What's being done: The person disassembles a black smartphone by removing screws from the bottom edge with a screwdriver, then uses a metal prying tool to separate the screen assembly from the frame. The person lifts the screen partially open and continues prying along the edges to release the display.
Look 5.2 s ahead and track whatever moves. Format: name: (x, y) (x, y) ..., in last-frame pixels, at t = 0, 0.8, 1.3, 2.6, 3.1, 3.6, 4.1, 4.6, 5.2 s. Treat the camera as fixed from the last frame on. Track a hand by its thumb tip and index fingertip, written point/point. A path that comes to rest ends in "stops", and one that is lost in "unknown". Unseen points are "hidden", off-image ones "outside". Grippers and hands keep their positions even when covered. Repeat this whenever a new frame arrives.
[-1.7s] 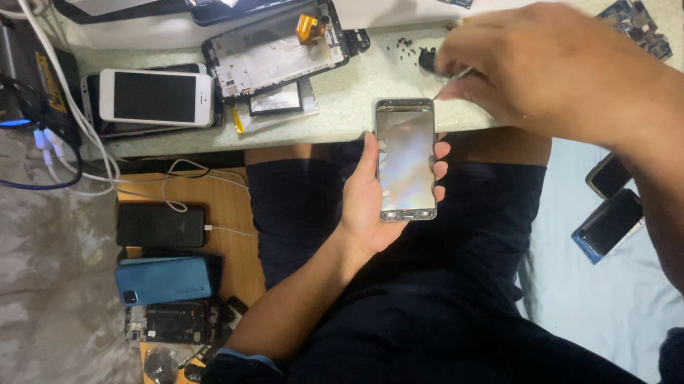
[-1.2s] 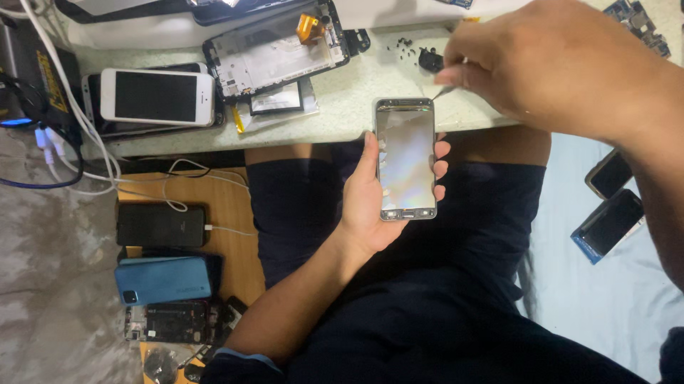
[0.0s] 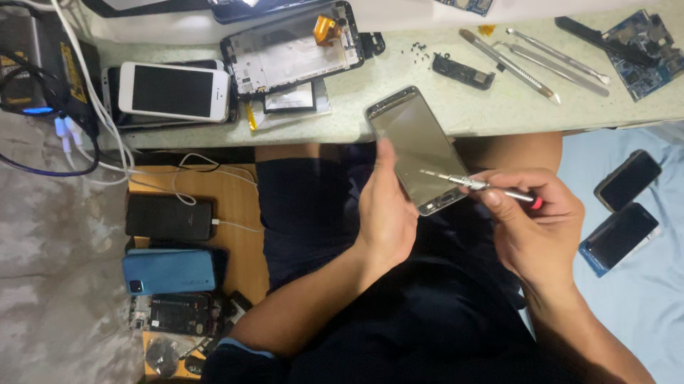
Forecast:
black smartphone with reflective screen: (418, 151) (408, 120) (404, 120) (407, 117) (405, 117) (406, 118) (404, 113) stops
silver precision screwdriver with red cap: (483, 187) (518, 95) (535, 93) (505, 69) (502, 71) (496, 81) (500, 76) (548, 63) (522, 97)
left hand: (381, 144)/(427, 136) (403, 144)/(429, 146) (402, 147)/(415, 147) (423, 149)/(430, 132) (422, 150)/(429, 130) (422, 147)/(430, 131) (417, 148)/(428, 127) (425, 145)/(428, 128) (423, 145)/(428, 127)
right hand: (491, 193)/(497, 184) (520, 100)/(534, 90) (520, 94)/(532, 89) (492, 80)/(486, 56) (484, 87)/(485, 60) (489, 86)/(489, 67) (490, 86)/(486, 62) (530, 80)/(532, 60) (507, 112)/(514, 95)

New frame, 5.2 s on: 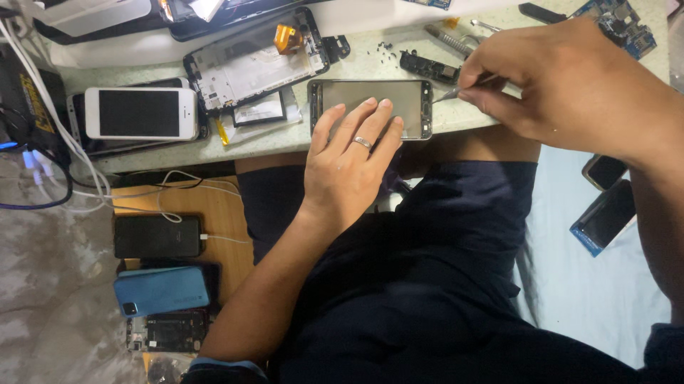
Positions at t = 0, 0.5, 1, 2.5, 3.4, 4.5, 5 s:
silver precision screwdriver with red cap: (481, 82) (466, 82) (463, 75) (455, 81) (472, 87) (460, 84) (464, 87)
right hand: (469, 98)/(474, 80) (455, 92)/(463, 73) (446, 96)/(447, 70) (454, 96)/(451, 74) (463, 104)/(459, 86) (453, 110)/(459, 86) (457, 100)/(463, 81)

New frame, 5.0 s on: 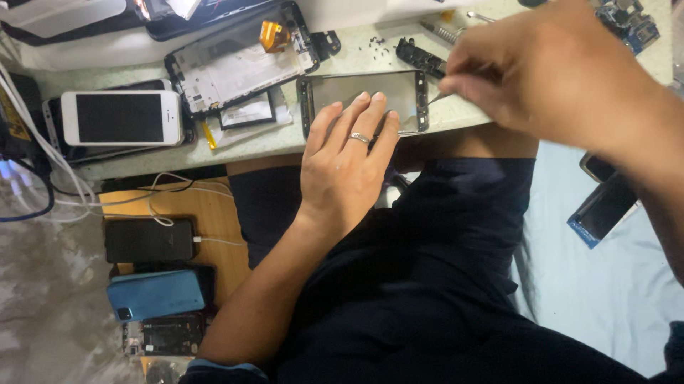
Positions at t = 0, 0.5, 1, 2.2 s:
silver precision screwdriver with red cap: (462, 82) (466, 83) (490, 85) (491, 116)
right hand: (454, 95)/(460, 76) (448, 101)/(458, 81) (467, 94)/(475, 83) (470, 128)/(477, 109)

